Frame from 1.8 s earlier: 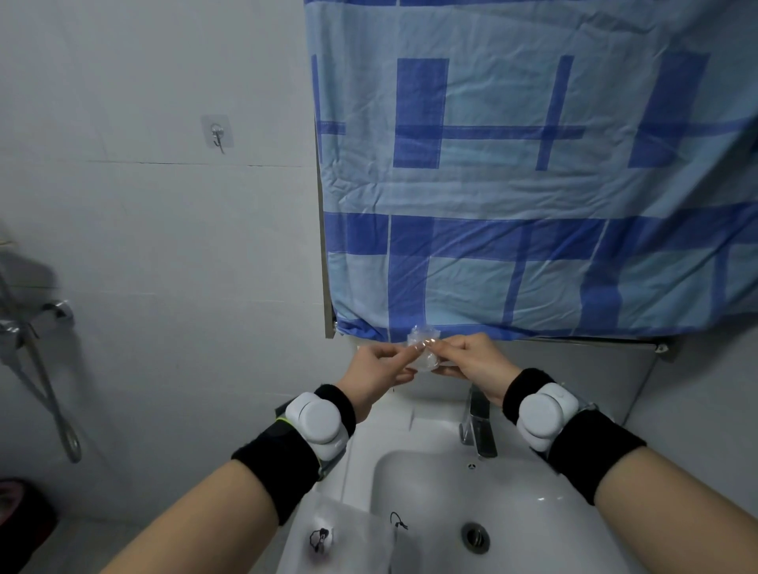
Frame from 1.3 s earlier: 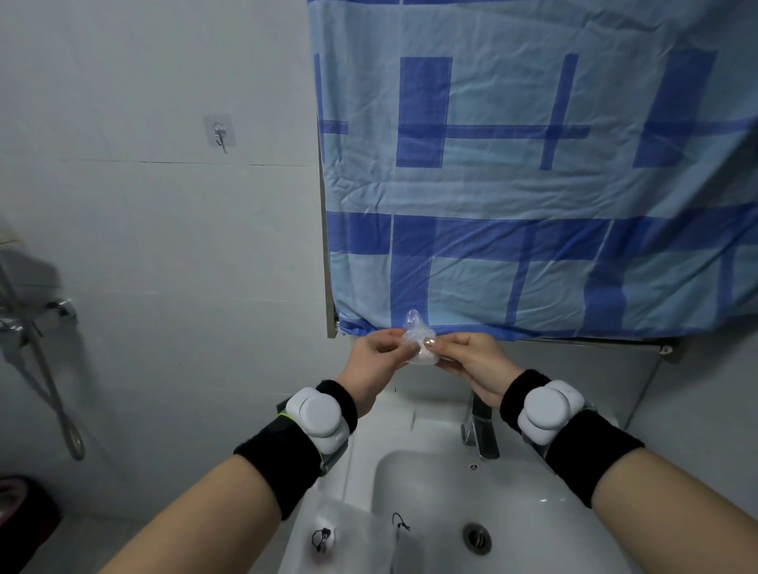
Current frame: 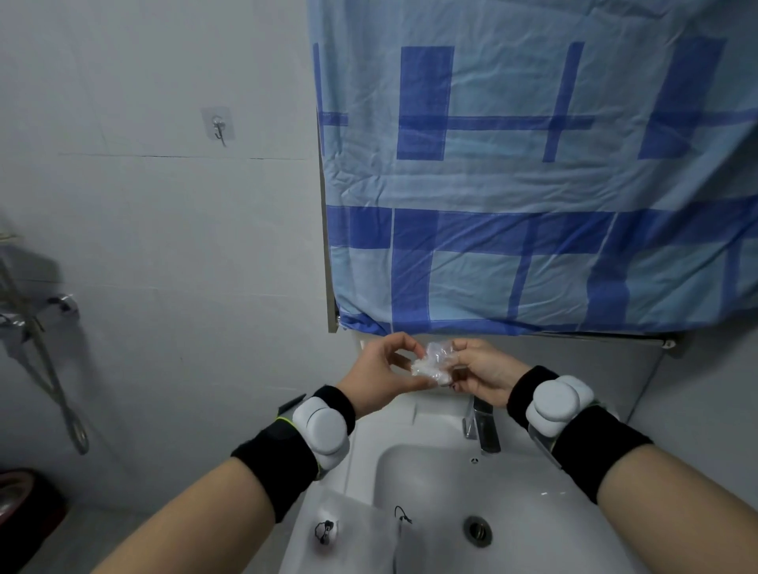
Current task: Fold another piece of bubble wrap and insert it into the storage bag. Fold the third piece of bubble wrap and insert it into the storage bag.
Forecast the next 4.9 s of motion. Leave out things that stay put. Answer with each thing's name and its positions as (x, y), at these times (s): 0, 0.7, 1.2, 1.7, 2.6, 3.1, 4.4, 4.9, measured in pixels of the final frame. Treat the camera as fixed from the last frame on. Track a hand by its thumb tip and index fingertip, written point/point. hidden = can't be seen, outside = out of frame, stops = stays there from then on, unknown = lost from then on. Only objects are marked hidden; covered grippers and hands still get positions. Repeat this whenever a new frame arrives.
clear bubble wrap piece: (435, 363) (415, 404) (404, 440) (400, 482) (416, 550) hidden hidden hidden
translucent drawstring storage bag: (349, 536) (349, 536) (349, 536) (349, 536) (341, 536) (335, 510) (315, 516) (321, 521)
left hand: (437, 384)/(425, 360) (411, 396)/(407, 410) (398, 436)/(388, 444) (394, 473)/(386, 482) (400, 560)/(386, 531) (389, 518)/(384, 514) (371, 519)/(366, 516) (400, 494)/(405, 486)
right hand: (432, 363)/(423, 352) (416, 408)/(414, 406) (401, 429)/(409, 447) (397, 475)/(395, 473) (415, 548)/(418, 544) (388, 527)/(387, 525) (375, 532)/(370, 536) (437, 515)/(427, 521)

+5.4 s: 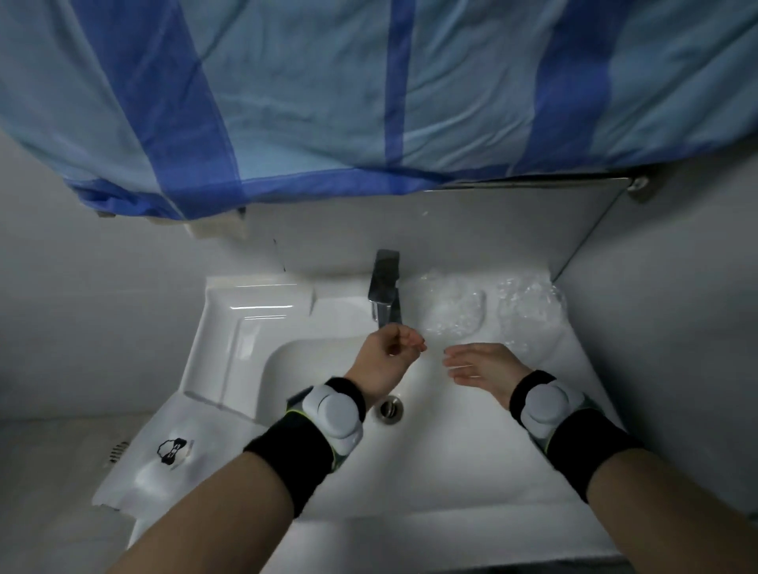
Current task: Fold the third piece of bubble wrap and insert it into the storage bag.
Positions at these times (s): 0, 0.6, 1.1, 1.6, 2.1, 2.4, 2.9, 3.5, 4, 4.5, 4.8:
clear bubble wrap piece: (529, 314) (529, 314) (529, 314) (507, 356) (457, 355) (363, 330) (238, 311) (235, 301) (216, 301) (232, 352) (255, 352)
left hand: (419, 349)/(424, 343) (497, 360)/(506, 349) (496, 368)/(502, 348) (497, 377)/(499, 335) (442, 321)/(439, 326) (321, 282)/(332, 292) (91, 255)/(115, 269) (105, 332)/(112, 344) (72, 323)/(94, 285) (149, 399)/(144, 324) (180, 398)/(182, 360)
right hand: (457, 354)/(449, 355) (544, 370)/(536, 356) (534, 370)/(529, 354) (527, 345)/(523, 335) (452, 305)/(459, 283) (329, 322)/(333, 314) (163, 304)/(194, 299) (151, 268)/(189, 278) (174, 378)/(188, 331) (214, 396)/(212, 391) (235, 350)/(227, 341)

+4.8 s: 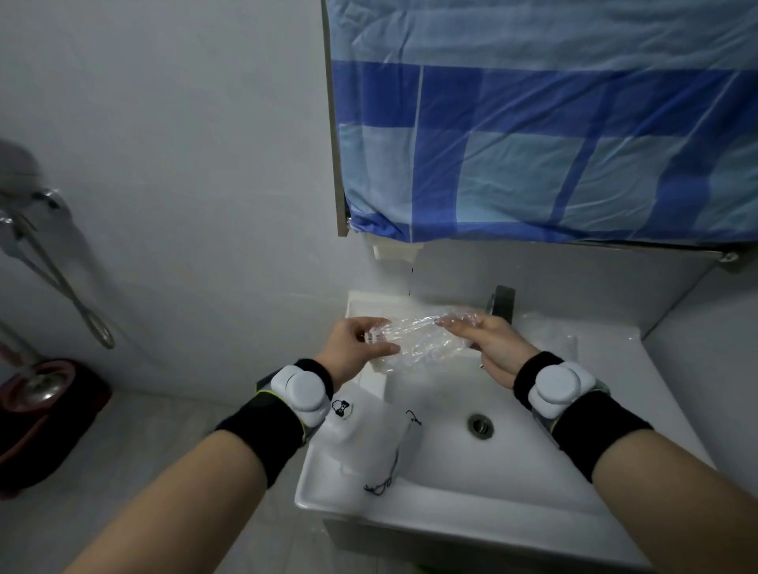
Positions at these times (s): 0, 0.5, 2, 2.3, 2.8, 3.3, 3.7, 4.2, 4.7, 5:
clear bubble wrap piece: (420, 338) (418, 328) (422, 291) (421, 286) (421, 270) (425, 282) (434, 287) (433, 292) (436, 283) (436, 281)
left hand: (398, 349)/(394, 328) (387, 313)/(384, 322) (413, 307)/(425, 268) (414, 312)/(420, 258) (422, 284)/(403, 276) (413, 284)/(402, 272) (437, 296)/(426, 274) (424, 285)/(416, 283) (409, 278)/(419, 275) (433, 289)/(428, 255)
right hand: (443, 322)/(438, 316) (446, 339)/(440, 294) (427, 308)/(439, 313) (438, 294)/(437, 299) (444, 273)/(439, 288) (446, 271)/(449, 289) (440, 270)/(445, 264) (443, 271)/(448, 262) (442, 274)/(448, 277) (448, 267)/(456, 247)

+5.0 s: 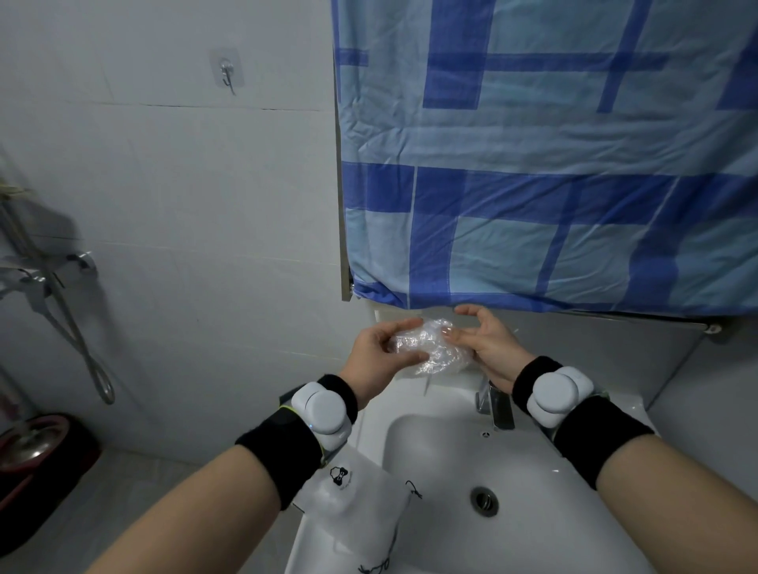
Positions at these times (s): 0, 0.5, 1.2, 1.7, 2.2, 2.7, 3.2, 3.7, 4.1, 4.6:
clear bubble wrap piece: (431, 347) (432, 348) (428, 355) (432, 340) (431, 339) (429, 359) (427, 339) (425, 339) (426, 350) (423, 360)
left hand: (427, 356)/(423, 323) (419, 357)/(407, 362) (423, 382)/(428, 373) (428, 378)/(432, 365) (445, 378)/(432, 366) (436, 341)/(431, 323) (436, 354)/(432, 328) (430, 348)/(424, 347) (432, 357)/(419, 341) (425, 356)/(423, 365)
right hand: (441, 334)/(449, 316) (438, 333)/(425, 326) (430, 328)/(424, 329) (425, 326)/(430, 332) (424, 328)/(429, 334) (423, 341)/(436, 346) (426, 340)/(429, 345) (431, 332)/(433, 332) (431, 349)/(426, 354) (428, 352)/(423, 361)

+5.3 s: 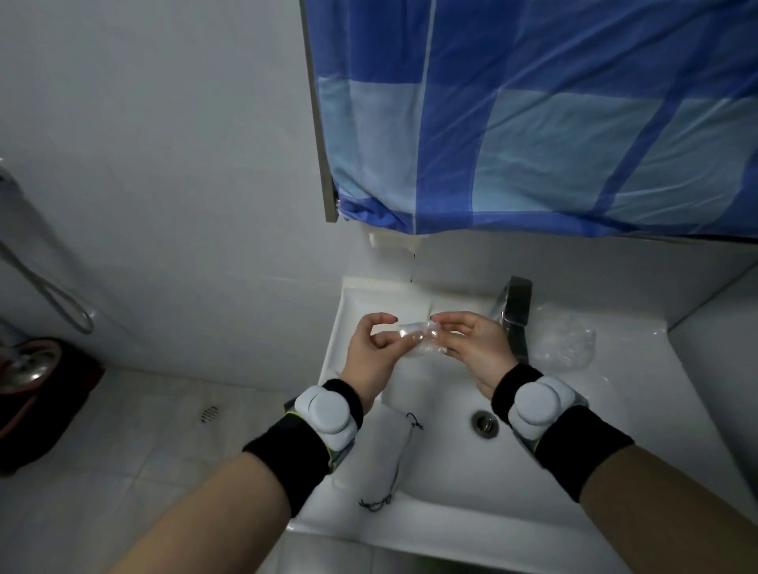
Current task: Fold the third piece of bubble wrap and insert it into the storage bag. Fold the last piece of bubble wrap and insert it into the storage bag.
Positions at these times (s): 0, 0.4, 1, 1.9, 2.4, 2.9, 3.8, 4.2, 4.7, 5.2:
clear bubble wrap piece: (419, 335) (417, 376) (430, 438) hidden hidden hidden hidden hidden hidden hidden
clear bubble wrap piece: (561, 338) (561, 338) (561, 338) (561, 338) (561, 338) (561, 338) (561, 338) (561, 338) (561, 338) (583, 346)
translucent drawstring storage bag: (367, 456) (367, 456) (347, 428) (331, 423) (299, 426) (307, 426) (318, 419) stops
left hand: (418, 336)/(405, 326) (409, 372)/(407, 365) (418, 447)/(404, 425) (390, 437)/(391, 402) (353, 435)/(355, 396) (358, 436)/(357, 400) (540, 373)/(539, 358) (591, 375)/(592, 363) (584, 378)/(583, 367) (590, 380)/(590, 365)
right hand: (427, 330)/(432, 318) (415, 361)/(409, 360) (428, 428)/(430, 431) (393, 410)/(388, 409) (351, 411)/(344, 407) (366, 414)/(362, 412) (551, 377)/(542, 372) (589, 366)/(582, 354) (577, 354)/(572, 343) (608, 354)/(600, 348)

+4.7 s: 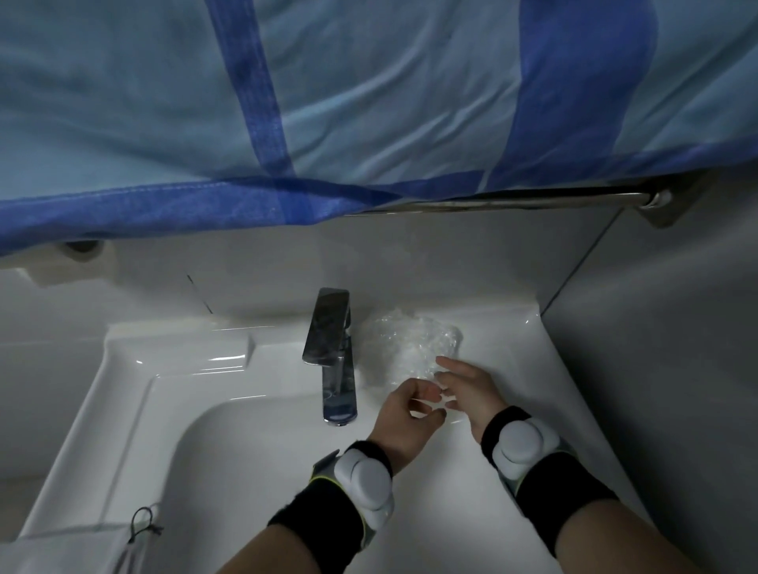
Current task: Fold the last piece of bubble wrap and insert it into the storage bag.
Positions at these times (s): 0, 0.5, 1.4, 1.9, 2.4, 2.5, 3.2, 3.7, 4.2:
clear bubble wrap piece: (410, 346) (424, 375) (221, 473) outside outside outside outside outside outside
left hand: (443, 411)/(441, 394) (440, 422)/(439, 399) (189, 410)/(231, 423) outside outside outside outside outside outside
right hand: (436, 375)/(433, 357) (459, 378)/(452, 368) (291, 308)/(336, 322) outside outside outside outside outside outside

